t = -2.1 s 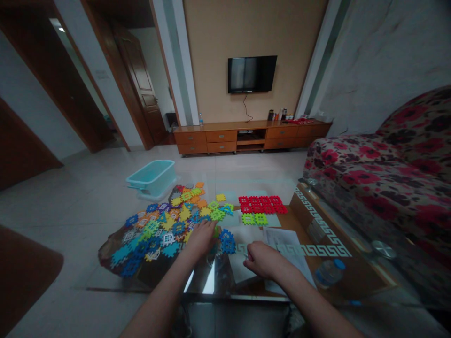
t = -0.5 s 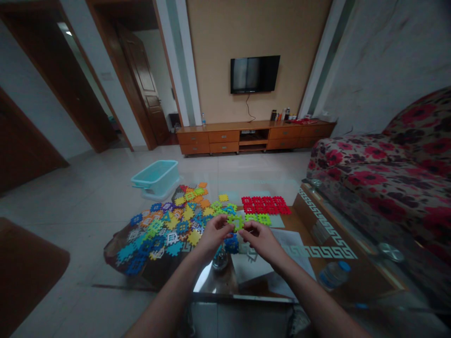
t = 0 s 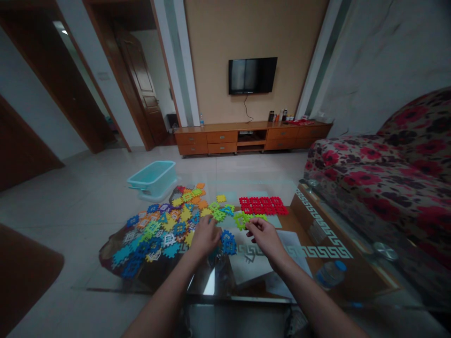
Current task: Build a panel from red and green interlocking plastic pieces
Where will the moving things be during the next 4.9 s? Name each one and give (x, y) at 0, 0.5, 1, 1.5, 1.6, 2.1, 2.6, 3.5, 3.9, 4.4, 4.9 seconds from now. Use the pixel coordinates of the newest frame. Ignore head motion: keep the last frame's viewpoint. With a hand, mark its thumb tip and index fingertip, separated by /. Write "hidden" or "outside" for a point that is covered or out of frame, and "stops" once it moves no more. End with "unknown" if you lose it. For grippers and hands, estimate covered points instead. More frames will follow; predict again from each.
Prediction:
lime green interlocking piece: (242, 221) (241, 222) (241, 222) (241, 222) (242, 223) (244, 226) (242, 224) (240, 227) (238, 228) stops
lime green interlocking piece: (206, 212) (206, 212) (206, 213) (209, 215) (207, 216) (220, 218) (225, 218) (237, 225) stops
left hand: (218, 232)/(219, 224) (223, 233)/(223, 224) (221, 232)/(222, 223) (212, 218)/(214, 214) (212, 217)/(211, 215) (225, 218)/(222, 217) (229, 222)/(221, 209) (241, 237)/(238, 217) (243, 240)/(239, 221) (235, 238)/(239, 219) (236, 237)/(240, 219)
right hand: (246, 222)/(248, 225) (246, 222)/(247, 226) (245, 223)/(247, 226) (245, 225)/(249, 225) (245, 225)/(249, 225) (248, 222)/(248, 221) (246, 222)/(246, 219) (243, 223)/(243, 219) (241, 226)/(242, 220) (237, 227)/(235, 226) (236, 231)/(237, 225)

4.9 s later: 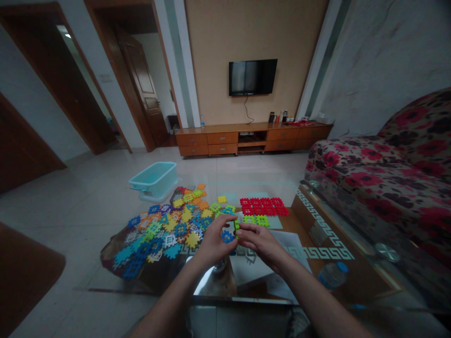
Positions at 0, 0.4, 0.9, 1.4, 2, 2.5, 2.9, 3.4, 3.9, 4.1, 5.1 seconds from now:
lime green interlocking piece: (237, 227) (237, 227) (236, 228) (237, 227) (237, 227) (235, 225) (231, 217) (233, 218) stops
lime green interlocking piece: (236, 227) (236, 227) (236, 228) (237, 227) (237, 227) (234, 225) (231, 217) (232, 218) stops
left hand: (237, 238)/(240, 220) (236, 240)/(240, 221) (237, 241)/(240, 222) (238, 242)/(240, 222) (238, 241)/(238, 221) (239, 235)/(234, 218) (231, 220)/(228, 211) (237, 225)/(231, 212) (238, 226)/(232, 212) stops
right hand: (237, 231)/(238, 225) (237, 233)/(238, 227) (236, 234)/(238, 227) (236, 235)/(238, 227) (237, 236)/(240, 227) (240, 224)/(240, 225) (238, 226)/(240, 221) (239, 226)/(242, 227) (239, 225)/(242, 226) stops

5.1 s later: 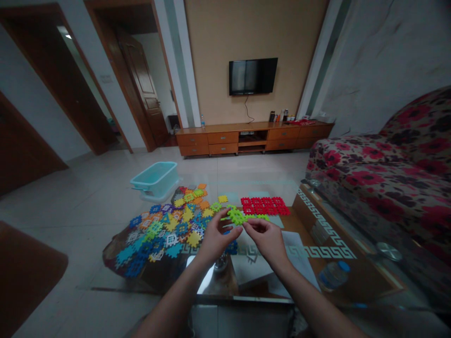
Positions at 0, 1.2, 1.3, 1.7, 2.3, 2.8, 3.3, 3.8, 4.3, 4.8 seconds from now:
lime green interlocking piece: (237, 217) (279, 221) stops
lime green interlocking piece: (236, 217) (279, 221) stops
left hand: (242, 228)/(233, 210) (261, 300)/(258, 292) stops
right hand: (244, 223)/(245, 223) (286, 225)/(288, 225) (285, 226)/(286, 225) stops

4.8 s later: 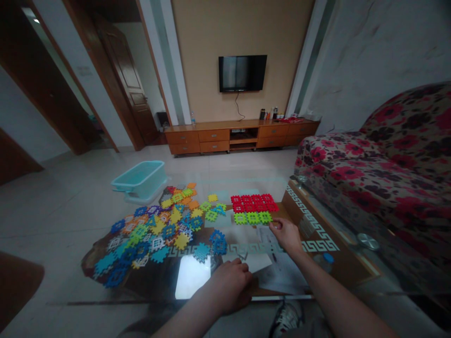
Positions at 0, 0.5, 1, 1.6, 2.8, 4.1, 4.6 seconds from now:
left hand: (250, 299)/(248, 290) (250, 297)/(248, 289) (250, 299)/(248, 290) (249, 299)/(248, 291) (250, 299)/(248, 291) (222, 232)/(218, 219) (223, 230)/(218, 217)
right hand: (271, 223)/(272, 222) (271, 223)/(272, 221) (271, 222)/(272, 222) (271, 222)/(272, 221) (271, 222)/(272, 220) (246, 252)/(244, 247) (245, 255)/(244, 251)

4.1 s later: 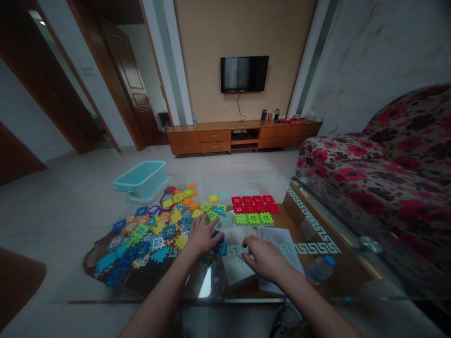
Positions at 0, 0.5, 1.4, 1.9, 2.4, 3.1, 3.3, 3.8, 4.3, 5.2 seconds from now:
lime green interlocking piece: (212, 216) (212, 216) (221, 213) (239, 223) (245, 222) (245, 222) (245, 223) (245, 224) (243, 224) (249, 225)
lime green interlocking piece: (220, 209) (220, 209) (220, 209) (220, 209) (220, 209) (220, 209) (221, 208) (220, 212) (221, 209) (238, 220)
left hand: (223, 233)/(219, 219) (224, 231)/(219, 218) (229, 239)/(229, 217) (232, 251)/(247, 231) (219, 230)/(217, 213) (229, 225)/(225, 211) (228, 226)/(226, 214) (226, 226)/(225, 215) (228, 224)/(228, 211) (231, 248)/(244, 230)
right hand: (246, 253)/(244, 248) (245, 256)/(244, 252) (242, 233)/(242, 232) (248, 224)/(241, 222) (253, 224)/(248, 220) (252, 225)/(246, 221) (252, 226)/(246, 222) (251, 227)/(245, 223) (248, 226)/(245, 222) (251, 225)/(257, 221)

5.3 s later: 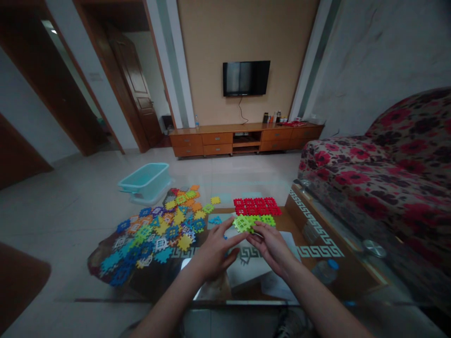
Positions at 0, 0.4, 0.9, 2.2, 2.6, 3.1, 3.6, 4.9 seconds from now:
lime green interlocking piece: (249, 226) (246, 229) (242, 232) (240, 233) (239, 226) (240, 228) (240, 236) (240, 235)
lime green interlocking piece: (242, 223) (243, 226) (240, 230) (239, 231) (237, 226) (238, 228) (239, 236) (238, 235)
left hand: (235, 250)/(249, 234) (237, 256)/(251, 240) (239, 245)/(237, 224) (235, 245)/(236, 227) (238, 237)/(237, 230) (240, 239)/(238, 233) (242, 246)/(241, 237) (240, 234)/(242, 243)
right hand: (253, 226)/(257, 224) (250, 226)/(255, 226) (245, 230)/(251, 228) (244, 231)/(250, 229) (248, 224)/(246, 222) (246, 226)/(244, 223) (243, 231)/(243, 230) (242, 245)/(240, 226)

